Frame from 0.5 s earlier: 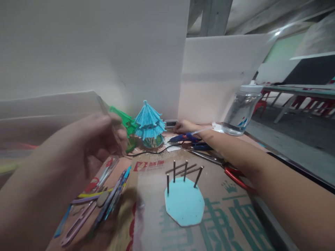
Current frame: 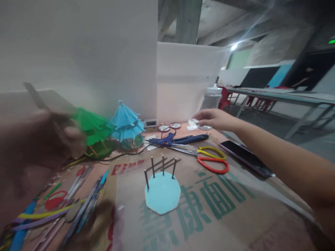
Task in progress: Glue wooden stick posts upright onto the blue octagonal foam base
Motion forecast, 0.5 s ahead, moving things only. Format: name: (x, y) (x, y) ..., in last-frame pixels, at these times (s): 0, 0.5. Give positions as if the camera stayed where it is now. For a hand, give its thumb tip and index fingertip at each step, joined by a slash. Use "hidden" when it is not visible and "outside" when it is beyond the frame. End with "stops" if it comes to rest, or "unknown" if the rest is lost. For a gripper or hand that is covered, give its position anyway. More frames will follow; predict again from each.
right hand: (197, 124)/(192, 120) (257, 135)/(248, 130)

